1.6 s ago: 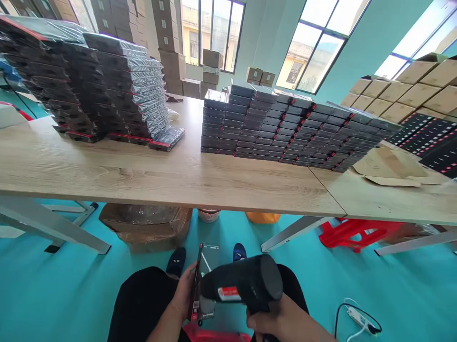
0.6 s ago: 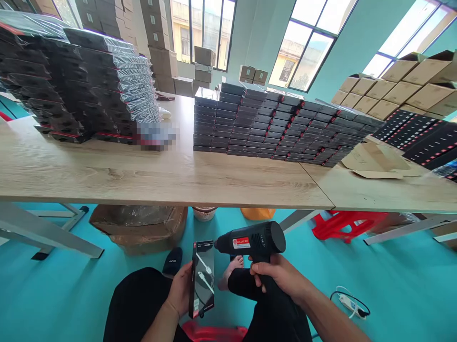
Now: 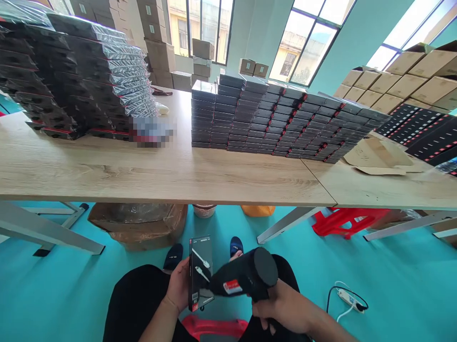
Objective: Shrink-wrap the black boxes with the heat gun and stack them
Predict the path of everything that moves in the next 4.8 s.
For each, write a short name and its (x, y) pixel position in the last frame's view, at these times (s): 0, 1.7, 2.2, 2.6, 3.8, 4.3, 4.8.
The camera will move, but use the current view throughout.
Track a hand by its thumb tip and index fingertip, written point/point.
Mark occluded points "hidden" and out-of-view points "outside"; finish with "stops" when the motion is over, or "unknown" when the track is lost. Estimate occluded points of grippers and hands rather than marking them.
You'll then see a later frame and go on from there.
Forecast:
black heat gun: (247, 276) (245, 232) (248, 262) (251, 269) (249, 264) (243, 263) (259, 260)
black cable box: hidden (202, 276) (201, 272) (200, 270) (188, 264) stops
right hand: (257, 313)/(252, 308) (240, 258)/(240, 255) (255, 300)/(251, 294) (258, 309)/(255, 303) (241, 299)/(238, 294) (241, 290)/(238, 287) (253, 284)/(248, 280)

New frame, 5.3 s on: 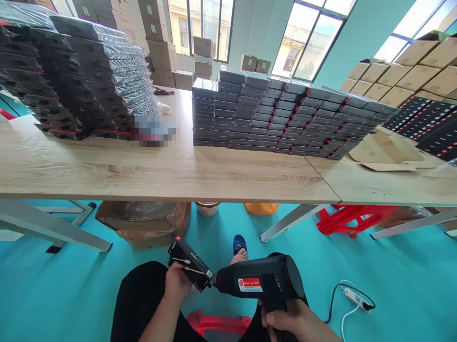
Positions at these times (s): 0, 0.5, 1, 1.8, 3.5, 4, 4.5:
black heat gun: (264, 281) (258, 277) (252, 254) (244, 294) (240, 245) (244, 274) (252, 277)
black cable box: (191, 263) (191, 266) (201, 277) (194, 275) hidden (199, 273) hidden
left hand: (186, 265)/(185, 258) (190, 265)/(188, 261) (198, 266)/(195, 268) (193, 262)/(191, 262) unknown
right hand: (264, 311)/(259, 309) (254, 307)/(248, 305) (248, 279)/(242, 274) (256, 332)/(246, 307) (241, 283)/(238, 282) (254, 304)/(252, 301) (251, 308)/(246, 302)

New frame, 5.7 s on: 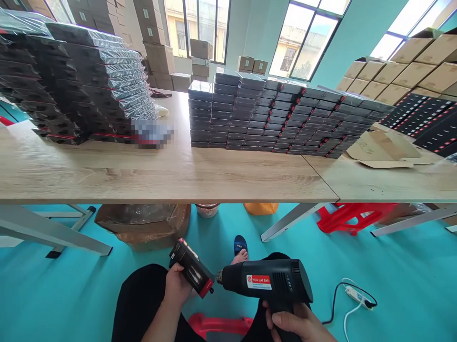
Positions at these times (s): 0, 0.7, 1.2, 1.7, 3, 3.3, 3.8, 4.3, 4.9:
black heat gun: (271, 282) (264, 271) (260, 264) (270, 262) (245, 254) (246, 257) (259, 255) (246, 264) (245, 259)
black cable box: (192, 268) (193, 268) (204, 285) (208, 261) (200, 262) (198, 262) (204, 260) (201, 263) (200, 274)
left hand: (186, 267)/(186, 261) (189, 268)/(189, 262) (199, 273)/(199, 273) (202, 271)/(203, 258) (202, 269)/(204, 257) (199, 268)/(204, 256) (196, 267)/(200, 256) (199, 267)/(203, 257) (192, 264)/(195, 256)

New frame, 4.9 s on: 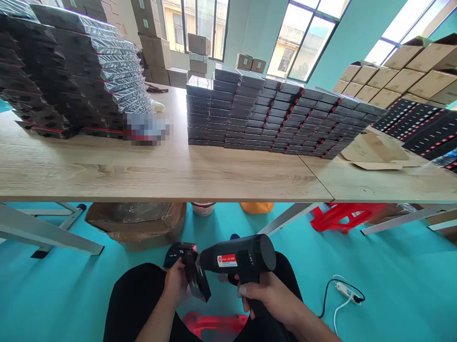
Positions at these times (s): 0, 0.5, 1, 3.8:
black heat gun: (241, 258) (257, 291) (255, 249) (246, 306)
left hand: (187, 264)/(190, 256) (183, 252)/(192, 252) (190, 254)/(201, 252) (185, 253)/(190, 256)
right hand: (239, 290)/(237, 286) (260, 328)/(257, 328) (249, 273)/(247, 274) outside

